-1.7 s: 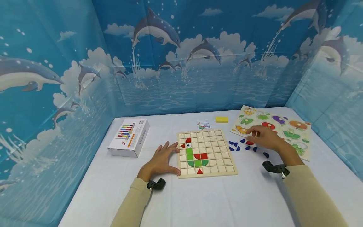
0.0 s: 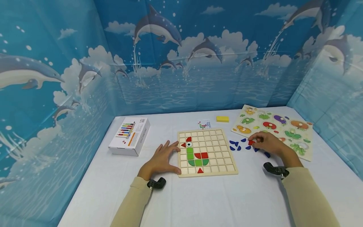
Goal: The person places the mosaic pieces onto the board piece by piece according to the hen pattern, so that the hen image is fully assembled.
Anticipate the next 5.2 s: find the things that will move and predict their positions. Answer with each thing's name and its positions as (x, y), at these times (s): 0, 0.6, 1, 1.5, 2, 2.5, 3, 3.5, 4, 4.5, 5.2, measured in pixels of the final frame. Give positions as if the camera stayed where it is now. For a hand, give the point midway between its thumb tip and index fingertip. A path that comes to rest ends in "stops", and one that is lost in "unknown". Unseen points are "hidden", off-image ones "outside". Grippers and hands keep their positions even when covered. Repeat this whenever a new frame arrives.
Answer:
red quarter-circle mosaic piece: (251, 143) (251, 142) (248, 140) (228, 143) (213, 154) stops
right hand: (256, 143) (256, 142) (253, 141) (232, 144) (217, 154) (217, 155) (218, 154) (218, 155) (218, 155) (218, 155) (221, 148)

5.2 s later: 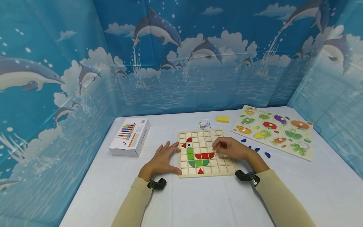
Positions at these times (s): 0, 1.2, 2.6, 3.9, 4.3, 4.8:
blue semicircle mosaic piece: (243, 140) (243, 140) (244, 141) (215, 143) (211, 147) (211, 150)
right hand: (221, 149) (249, 141) (250, 141) (221, 142) (217, 147) (217, 149)

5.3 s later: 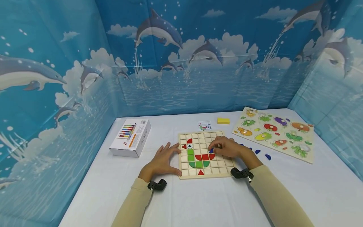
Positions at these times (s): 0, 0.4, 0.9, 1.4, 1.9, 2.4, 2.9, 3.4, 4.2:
blue semicircle mosaic piece: (234, 144) (234, 144) (234, 144) (234, 144) (234, 144) (234, 142) (234, 142) (233, 143) (216, 143)
right hand: (217, 150) (217, 150) (217, 150) (227, 142) (241, 142) (240, 143) (240, 143) (238, 143) (221, 144)

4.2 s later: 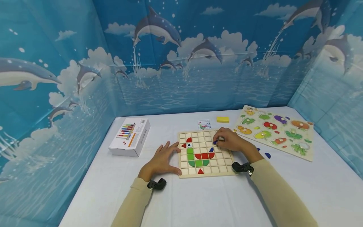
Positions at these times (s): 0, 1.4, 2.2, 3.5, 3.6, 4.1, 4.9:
right hand: (221, 143) (222, 144) (221, 143) (246, 143) (246, 143) (247, 143) (244, 143)

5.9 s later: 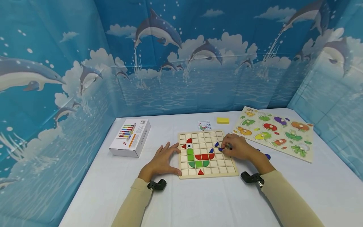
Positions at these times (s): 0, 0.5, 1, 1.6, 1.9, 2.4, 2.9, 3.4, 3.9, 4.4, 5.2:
blue semicircle mosaic piece: (233, 150) (233, 150) (233, 150) (233, 150) (233, 150) (233, 150) (233, 149) (233, 149) (234, 149) (234, 149) (225, 151)
right hand: (229, 151) (223, 150) (223, 151) (223, 148) (233, 143) (239, 151) (239, 149) (239, 150) (240, 150) (239, 150) (231, 153)

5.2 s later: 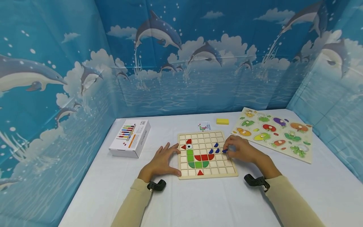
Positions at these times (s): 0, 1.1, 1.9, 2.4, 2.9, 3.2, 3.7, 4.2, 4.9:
blue semicircle mosaic piece: (225, 151) (219, 157) stops
right hand: (231, 153) (225, 156) (225, 157) (225, 157) (228, 151) (241, 148) (247, 151) stops

